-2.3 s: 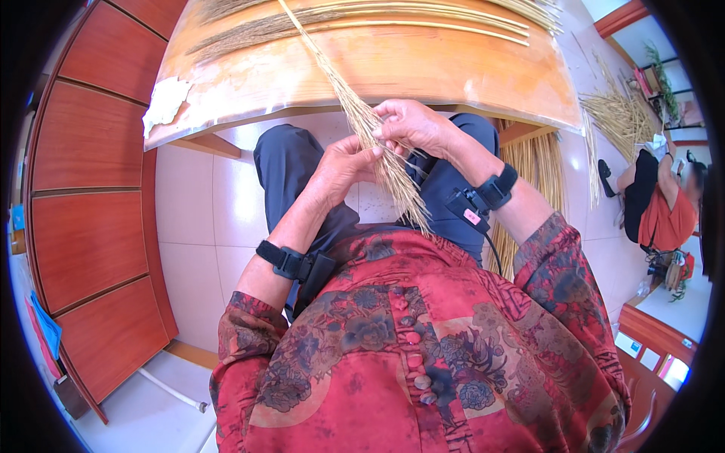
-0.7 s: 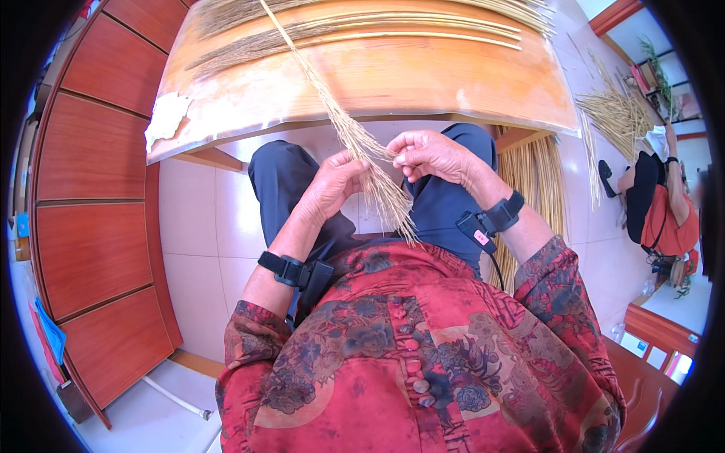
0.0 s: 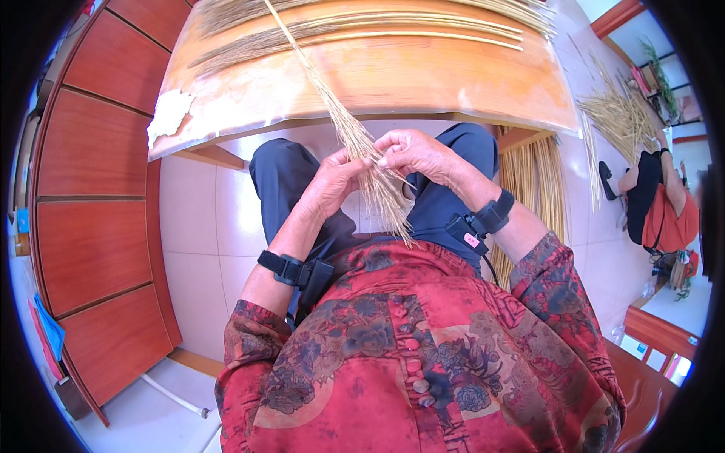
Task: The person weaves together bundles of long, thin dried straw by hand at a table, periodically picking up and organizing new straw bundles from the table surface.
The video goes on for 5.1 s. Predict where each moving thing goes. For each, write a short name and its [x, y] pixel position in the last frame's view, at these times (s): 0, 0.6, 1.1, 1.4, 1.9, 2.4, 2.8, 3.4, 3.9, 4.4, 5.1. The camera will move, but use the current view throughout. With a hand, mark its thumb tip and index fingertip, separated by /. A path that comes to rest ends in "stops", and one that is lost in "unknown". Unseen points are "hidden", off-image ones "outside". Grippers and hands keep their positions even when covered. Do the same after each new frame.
long dried straw stalk with bushy head: [331, 102] [328, 103] [328, 105] [331, 105] [329, 106] [333, 103] [331, 103] [330, 99] [329, 98] [328, 98] [322, 89]
left hand: [369, 159]/[373, 152] [371, 162]/[375, 160] [370, 163]/[372, 163] [376, 162]/[380, 160] [372, 162]/[375, 162] [373, 153]/[375, 154] [371, 160]/[376, 157] [367, 165]/[373, 163] [378, 176]/[384, 174] [370, 173]/[373, 173] [374, 183]/[375, 184]
right hand: [381, 161]/[375, 152] [390, 161]/[381, 155] [393, 152]/[387, 147] [383, 170]/[375, 158] [392, 169]/[383, 159] [382, 174]/[376, 162] [387, 167]/[379, 155] [389, 170]/[377, 157] [384, 166]/[374, 153] [375, 174]/[371, 166] [379, 169]/[371, 161]

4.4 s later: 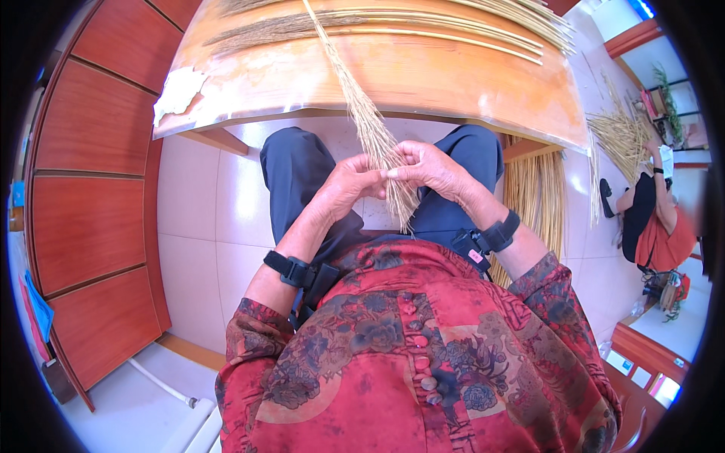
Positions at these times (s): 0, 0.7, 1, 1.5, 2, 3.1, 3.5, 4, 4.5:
long dried straw stalk with bushy head: [351, 91] [346, 81] [344, 74] [350, 72] [339, 66] [186, 70] [229, 94] [233, 81] [275, 82]
left hand: [387, 171]/[389, 171] [390, 181]/[390, 182] [387, 180]/[388, 180] [389, 182]/[391, 185] [364, 106]/[375, 115] [199, 70]/[236, 53] [143, 86]/[162, 73] [134, 88]/[148, 69] [177, 60]/[187, 59]
right hand: [392, 172]/[387, 163] [396, 168]/[388, 159] [399, 161]/[392, 156] [412, 195]/[407, 186] [402, 213]/[405, 201] [307, 135]/[307, 124] [392, 125]/[383, 107] [465, 127]/[458, 110] [545, 90]/[543, 72]

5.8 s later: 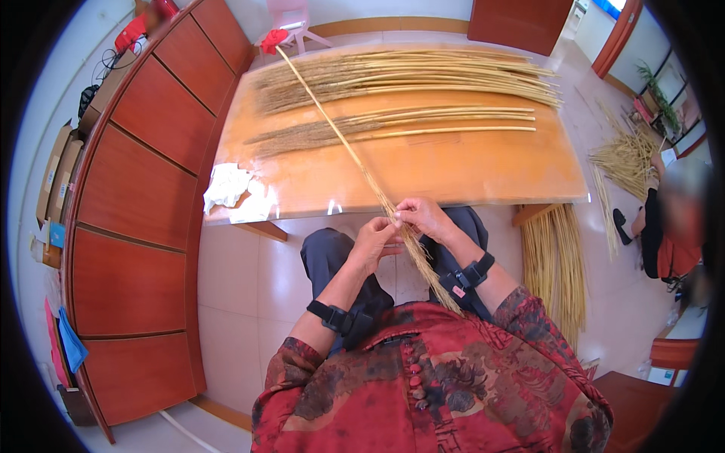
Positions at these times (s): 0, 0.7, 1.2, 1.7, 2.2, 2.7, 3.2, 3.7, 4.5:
right hand: [396, 215]/[395, 217] [402, 217]/[400, 214] [408, 210]/[402, 208] [404, 226]/[403, 220] [406, 225]/[401, 217] stops

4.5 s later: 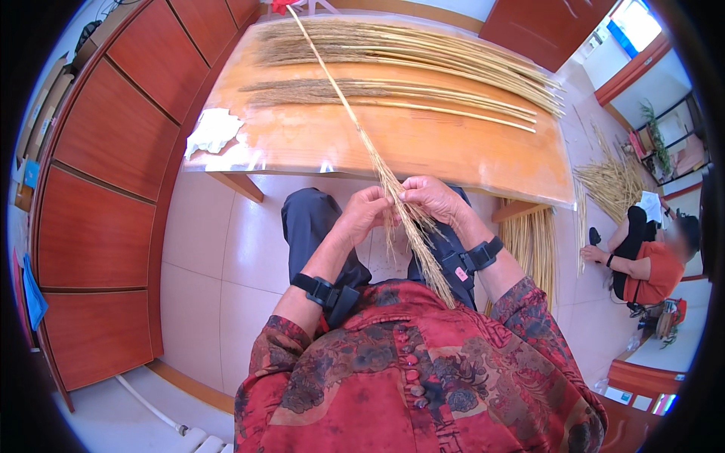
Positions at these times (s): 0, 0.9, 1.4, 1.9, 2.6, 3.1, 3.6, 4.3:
right hand: [400, 194]/[397, 196] [402, 210]/[403, 213] [398, 207]/[402, 202] [401, 207]/[398, 201] [405, 203]/[402, 205] [399, 200]/[396, 199] stops

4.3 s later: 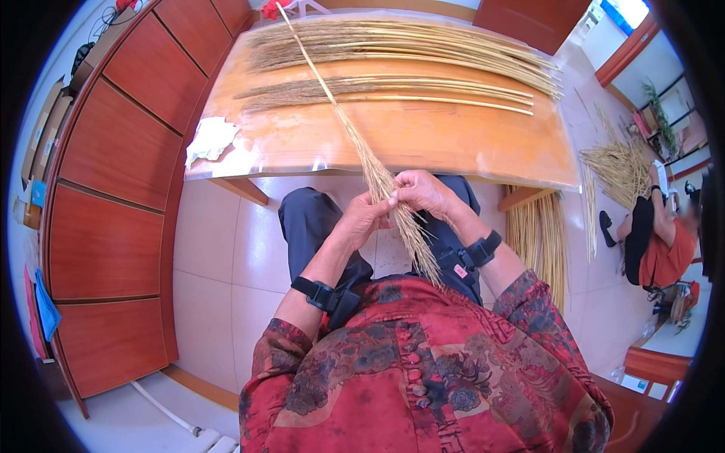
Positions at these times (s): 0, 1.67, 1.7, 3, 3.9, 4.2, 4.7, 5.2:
long dried straw stalk with bushy head: [357, 140] [352, 143] [352, 144] [347, 139] [345, 137] [344, 135] stops
left hand: [393, 199]/[396, 198] [379, 201]/[385, 197] [379, 201]/[384, 197] [380, 206]/[384, 205] [389, 221]/[384, 213] [380, 217]/[381, 216] [381, 216]/[380, 219] [383, 210]/[382, 217]
right hand: [392, 196]/[391, 196] [396, 203]/[396, 205] [396, 204]/[396, 207] [391, 205]/[388, 203] [386, 210]/[388, 213] [387, 211]/[387, 209] stops

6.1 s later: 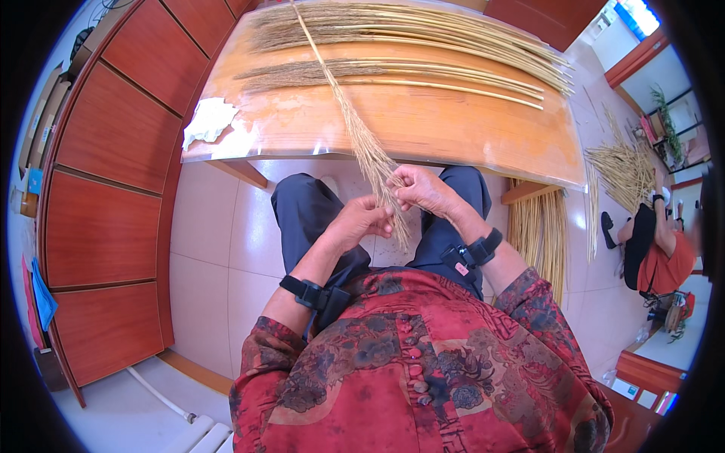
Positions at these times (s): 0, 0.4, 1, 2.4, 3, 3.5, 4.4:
long dried straw stalk with bushy head: [348, 113] [347, 116] [343, 114] [340, 106] [392, 146] [373, 164] [377, 157]
left hand: [393, 208]/[395, 212] [388, 201]/[391, 204] [382, 194]/[383, 198] [368, 154]/[378, 165] [313, 186]/[309, 185] [248, 183]/[246, 178] [193, 136]/[209, 131]
right hand: [394, 194]/[388, 186] [400, 194]/[397, 195] [415, 213]/[415, 220] [396, 245]/[398, 250] [448, 153]/[444, 131] [467, 177]/[462, 163] [481, 175]/[473, 160]

